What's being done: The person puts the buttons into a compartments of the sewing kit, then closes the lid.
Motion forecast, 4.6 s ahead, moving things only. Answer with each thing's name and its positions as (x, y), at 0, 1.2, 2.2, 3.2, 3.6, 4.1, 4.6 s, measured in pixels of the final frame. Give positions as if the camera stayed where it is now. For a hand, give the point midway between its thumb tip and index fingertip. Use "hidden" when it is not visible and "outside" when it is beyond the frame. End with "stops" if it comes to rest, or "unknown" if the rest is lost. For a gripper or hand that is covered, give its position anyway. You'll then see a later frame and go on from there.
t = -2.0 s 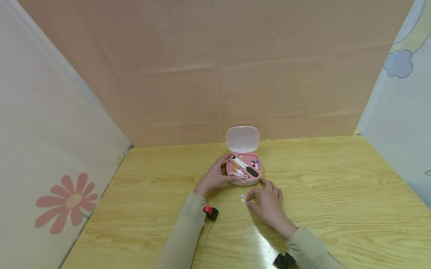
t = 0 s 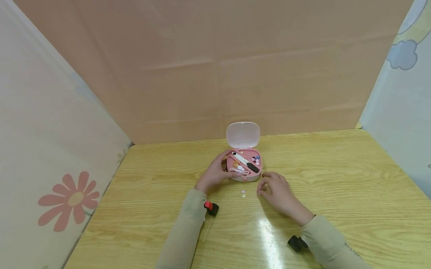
purple button: (258, 193) (262, 175) (258, 160) (254, 156) stops
right hand: (263, 194) (268, 178) (264, 162) (260, 157) stops

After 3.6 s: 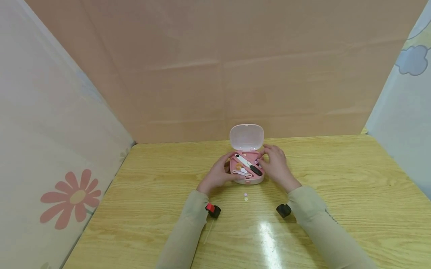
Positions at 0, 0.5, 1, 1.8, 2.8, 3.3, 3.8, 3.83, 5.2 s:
right hand: (263, 160) (262, 161) (261, 159) (262, 165) (264, 174) (263, 180) (263, 187) (263, 187) (254, 198)

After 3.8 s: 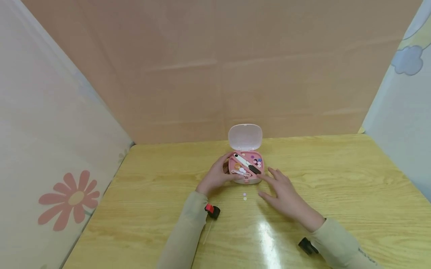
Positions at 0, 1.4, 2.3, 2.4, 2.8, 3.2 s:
right hand: (263, 186) (254, 197) (251, 196) stops

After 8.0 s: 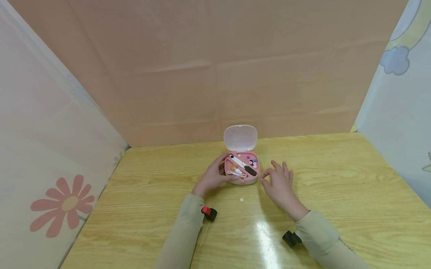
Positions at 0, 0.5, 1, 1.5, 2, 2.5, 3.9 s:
pale pink button: (259, 177) (261, 170) (258, 164) (254, 161) (251, 161) (250, 161) hidden
right hand: (266, 181) (267, 174) (263, 167) (261, 165) stops

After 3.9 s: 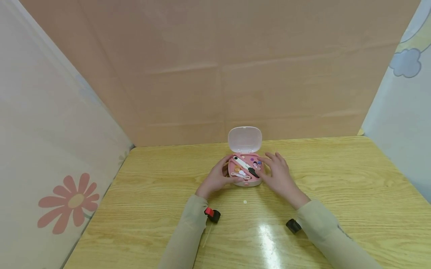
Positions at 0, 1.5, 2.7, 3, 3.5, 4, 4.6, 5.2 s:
right hand: (262, 166) (256, 187) (250, 198) (251, 200) (252, 200) (251, 203) stops

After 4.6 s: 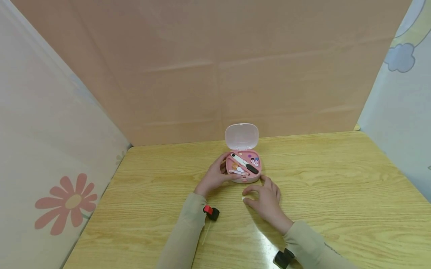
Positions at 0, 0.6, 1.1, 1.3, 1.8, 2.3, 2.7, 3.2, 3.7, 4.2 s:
pale yellow button: (243, 198) (244, 197) (249, 195) (250, 195) (256, 187) (256, 175) (255, 171) (252, 166) (251, 160) (251, 159)
right hand: (247, 200) (249, 200) (253, 199) (255, 198) (261, 189) (261, 180) (261, 173) (258, 168) (258, 164) (257, 160)

